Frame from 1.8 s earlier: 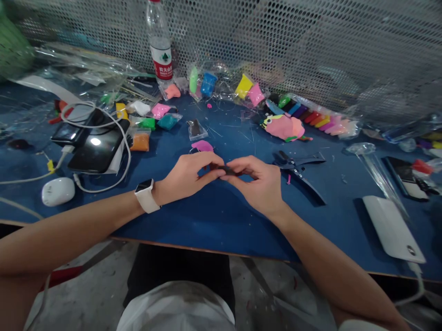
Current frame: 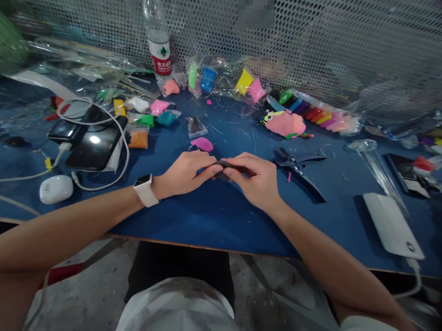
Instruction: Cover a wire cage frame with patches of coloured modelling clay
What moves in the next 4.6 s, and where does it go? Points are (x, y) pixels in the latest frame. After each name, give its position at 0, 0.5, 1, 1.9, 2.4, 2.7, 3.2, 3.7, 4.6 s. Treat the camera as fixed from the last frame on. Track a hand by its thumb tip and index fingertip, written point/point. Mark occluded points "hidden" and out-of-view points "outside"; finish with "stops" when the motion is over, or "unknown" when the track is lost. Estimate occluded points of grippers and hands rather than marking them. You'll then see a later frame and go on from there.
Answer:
left hand: (222, 167)/(210, 176) (223, 166)/(221, 166) (223, 164)/(215, 171) (219, 159)/(213, 166) (226, 167)/(213, 173) (225, 169)/(218, 173) (223, 170)/(219, 174) stops
right hand: (221, 169)/(219, 162) (222, 167)/(222, 160) (227, 162)/(227, 164) (215, 176)/(222, 175) (218, 170)/(223, 172) (226, 164)/(225, 167) (227, 163)/(226, 163) (218, 172)/(222, 170) (220, 167)/(222, 171)

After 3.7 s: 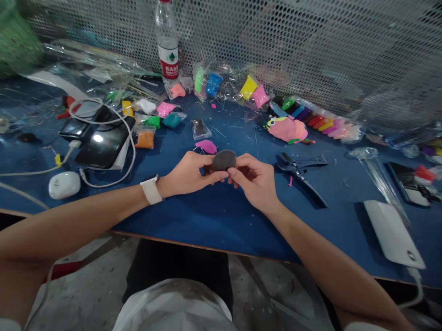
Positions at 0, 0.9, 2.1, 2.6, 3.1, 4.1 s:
dark grey clay patch: (224, 161) (221, 166) (221, 170) (223, 171) (229, 164) (224, 165)
left hand: (228, 175)/(223, 177) (229, 175)/(223, 178) (224, 169)/(210, 177) unknown
right hand: (222, 174)/(226, 172) (225, 169)/(226, 173) (226, 170)/(226, 171) (227, 167)/(227, 171) (237, 157)/(233, 158) (223, 166)/(222, 164)

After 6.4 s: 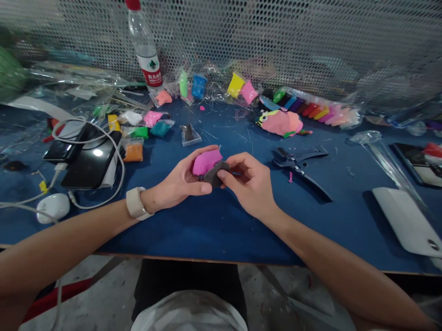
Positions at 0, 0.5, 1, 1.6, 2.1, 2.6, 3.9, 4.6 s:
dark grey clay patch: (215, 175) (214, 176) (213, 181) (209, 188) (209, 186) (215, 186) (217, 166) (215, 171)
wire cage frame with magenta clay: (207, 165) (205, 167) (203, 169) (204, 173) (201, 170) (203, 177) (209, 171) (213, 170)
left hand: (218, 188)/(220, 147) (210, 188)/(221, 150) (213, 182)/(218, 156) (215, 175)/(218, 162) (215, 176)/(217, 157) (219, 192)/(210, 173) (210, 164)/(215, 151) (212, 167)/(213, 160)
right hand: (215, 170)/(223, 169) (219, 170)/(223, 170) (214, 176)/(222, 173) (213, 178)/(219, 174) (211, 179)/(216, 172) (214, 174)/(215, 173) (222, 169)/(219, 166) (223, 166)/(220, 162)

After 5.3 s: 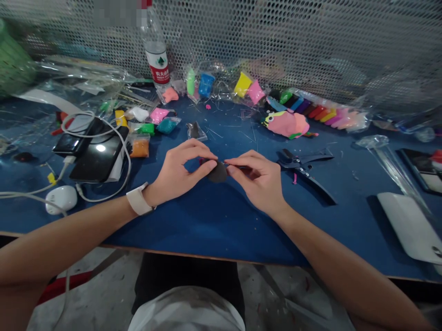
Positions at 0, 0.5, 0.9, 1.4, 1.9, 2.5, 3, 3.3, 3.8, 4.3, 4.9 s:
dark grey clay patch: (218, 172) (217, 175) (213, 174) (229, 164) (232, 170) (224, 169) (224, 167) (222, 170) (218, 171) (218, 162) (217, 162)
wire cage frame with magenta clay: (216, 169) (215, 170) (215, 169) (222, 169) (224, 175) (218, 172) (217, 172) (216, 174) (213, 174) (219, 171) (219, 167)
left hand: (216, 162)/(218, 160) (217, 165)/(221, 162) (219, 165)/(222, 163) (207, 159)/(223, 147) (217, 168)/(223, 162) (213, 156)/(214, 160) (214, 156)/(208, 163) (219, 159)/(210, 164) (228, 187)/(224, 166) (224, 167)/(228, 165) (226, 170)/(218, 165)
right hand: (227, 167)/(223, 163) (226, 167)/(221, 165) (225, 168)/(221, 169) (240, 157)/(240, 160) (238, 158)/(240, 163) (236, 159)/(235, 162) (233, 159)/(235, 165) (230, 160)/(232, 165) (228, 160)/(230, 165) (224, 169)/(230, 152) (220, 176)/(225, 171)

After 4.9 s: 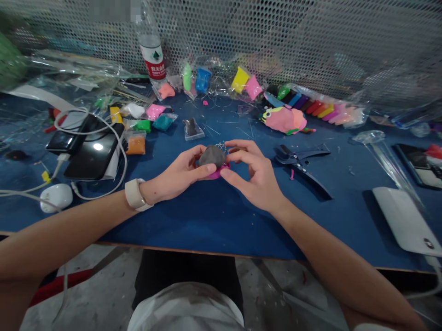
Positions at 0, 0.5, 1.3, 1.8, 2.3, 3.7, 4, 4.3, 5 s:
dark grey clay patch: (213, 157) (214, 161) (217, 162) (216, 159) (216, 161) (219, 181) (218, 182) (217, 180) (222, 182)
wire cage frame with magenta clay: (215, 163) (217, 164) (217, 165) (216, 163) (216, 168) (221, 170) stops
left hand: (222, 165)/(215, 161) (224, 174)/(214, 164) (225, 169)/(216, 166) (221, 161)/(215, 164) (220, 160)/(214, 166) (221, 170)/(219, 174) (222, 172)/(218, 173) (219, 165)/(217, 174) (223, 172)/(224, 174)
right hand: (216, 172)/(222, 167) (213, 171)/(221, 178) (210, 176)/(216, 179) (211, 175)/(219, 177) (214, 171)/(219, 176) (217, 169)/(220, 174) (217, 172)/(219, 172) (217, 174)/(221, 174) (218, 170)/(224, 173)

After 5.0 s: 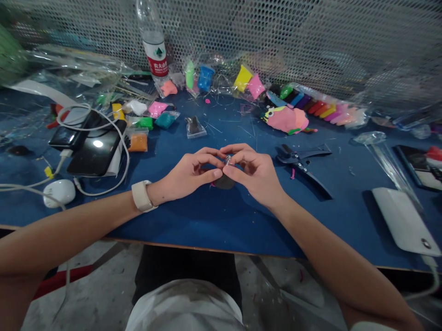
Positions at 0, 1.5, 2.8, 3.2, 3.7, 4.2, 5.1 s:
dark grey clay patch: (224, 180) (225, 166) (234, 165) (236, 164) (235, 163) (236, 163) (222, 182)
wire cage frame with magenta clay: (224, 170) (223, 168) (229, 170) (231, 169) (231, 170) (230, 169) (228, 191)
left hand: (226, 170)/(226, 172) (222, 161)/(220, 168) (226, 173)/(229, 170) (227, 176)/(232, 168) (227, 179)/(229, 169) (226, 176)/(226, 168) (193, 142)/(203, 122)
right hand: (221, 168)/(226, 171) (224, 175)/(225, 171) (223, 181)/(221, 173) (220, 181)/(220, 171) (220, 174)/(221, 169) (218, 178)/(218, 169) (219, 161)/(231, 173)

